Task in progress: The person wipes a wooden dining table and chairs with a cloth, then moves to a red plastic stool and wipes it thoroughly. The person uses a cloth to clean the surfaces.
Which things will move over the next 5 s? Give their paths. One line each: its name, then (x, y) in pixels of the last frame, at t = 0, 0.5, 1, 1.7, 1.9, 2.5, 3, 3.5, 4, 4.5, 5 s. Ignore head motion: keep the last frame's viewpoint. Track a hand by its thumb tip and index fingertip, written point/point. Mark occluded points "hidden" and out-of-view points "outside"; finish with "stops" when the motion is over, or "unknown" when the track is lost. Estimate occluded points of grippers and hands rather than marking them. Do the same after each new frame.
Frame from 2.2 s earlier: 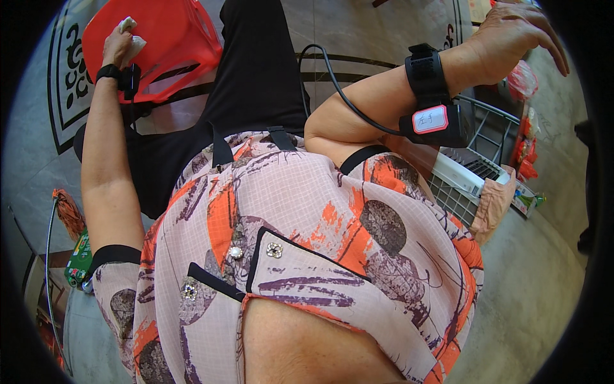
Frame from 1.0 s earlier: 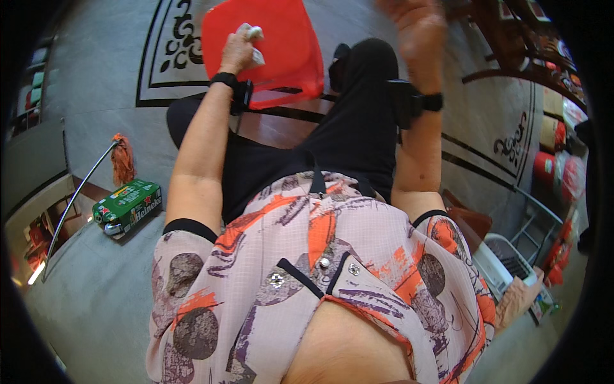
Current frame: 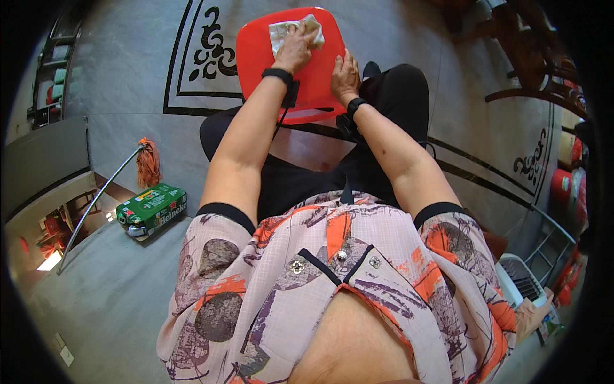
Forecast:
white cleaning cloth: (296, 35) (299, 65) (311, 41) (285, 80) (285, 81) (284, 21) (303, 78) (263, 32) (274, 68) (304, 54) (314, 44)
left hand: (307, 47)/(318, 30) (306, 78)/(320, 58) (319, 57)/(336, 40) (248, 72)/(241, 59) (265, 82)/(258, 66) (288, 38)/(296, 16) (312, 97)/(322, 76) (268, 45)/(277, 26) (279, 81)/(289, 59) (307, 68)/(319, 49) (319, 57)/(333, 41)

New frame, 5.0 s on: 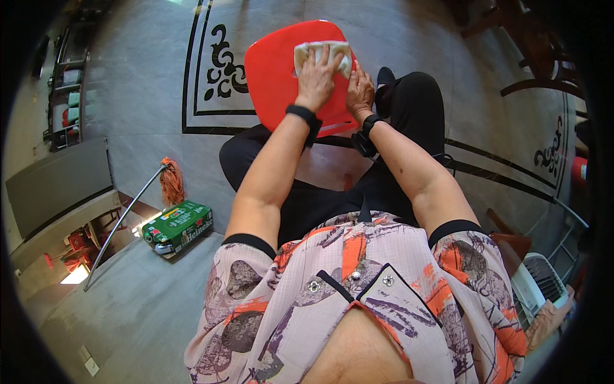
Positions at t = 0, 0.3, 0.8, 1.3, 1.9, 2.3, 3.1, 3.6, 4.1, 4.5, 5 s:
white cleaning cloth: (322, 58) (277, 40) (293, 111) (268, 60) (287, 52) (309, 76) (314, 28) (319, 108) (305, 34) (257, 61) (277, 104)
left hand: (329, 70)/(340, 52) (283, 51)/(292, 33) (299, 122)/(301, 99) (277, 73)/(279, 53) (295, 63)/(300, 43) (313, 91)/(325, 71) (321, 43)/(332, 25) (324, 122)/(338, 103) (318, 44)/(322, 28) (266, 72)/(262, 54) (293, 113)/(283, 94)

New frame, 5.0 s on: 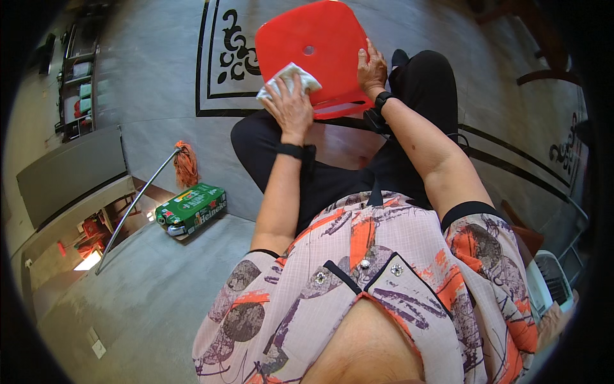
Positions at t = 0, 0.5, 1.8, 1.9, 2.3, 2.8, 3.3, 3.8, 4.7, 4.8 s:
white cleaning cloth: (289, 84) (268, 50) (305, 14) (326, 14) (287, 27) (315, 88) (320, 78) (297, 91) (347, 59) (351, 58)
left hand: (305, 92)/(294, 73) (276, 60)/(264, 45) (330, 12)/(325, 6) (351, 19)/(348, 8) (307, 32)/(304, 13) (335, 96)/(331, 73) (328, 86)/(336, 65) (308, 92)/(299, 81) (331, 52)/(329, 43) (322, 53)/(314, 43)
right hand: (360, 49)/(367, 39) (362, 49)/(369, 38) (357, 64)/(365, 50) (357, 64)/(365, 50) (358, 53)/(366, 41) (358, 44)/(365, 31) (357, 40)/(364, 28) (355, 36)/(364, 25) (363, 38)/(359, 33) (365, 38)/(362, 31)

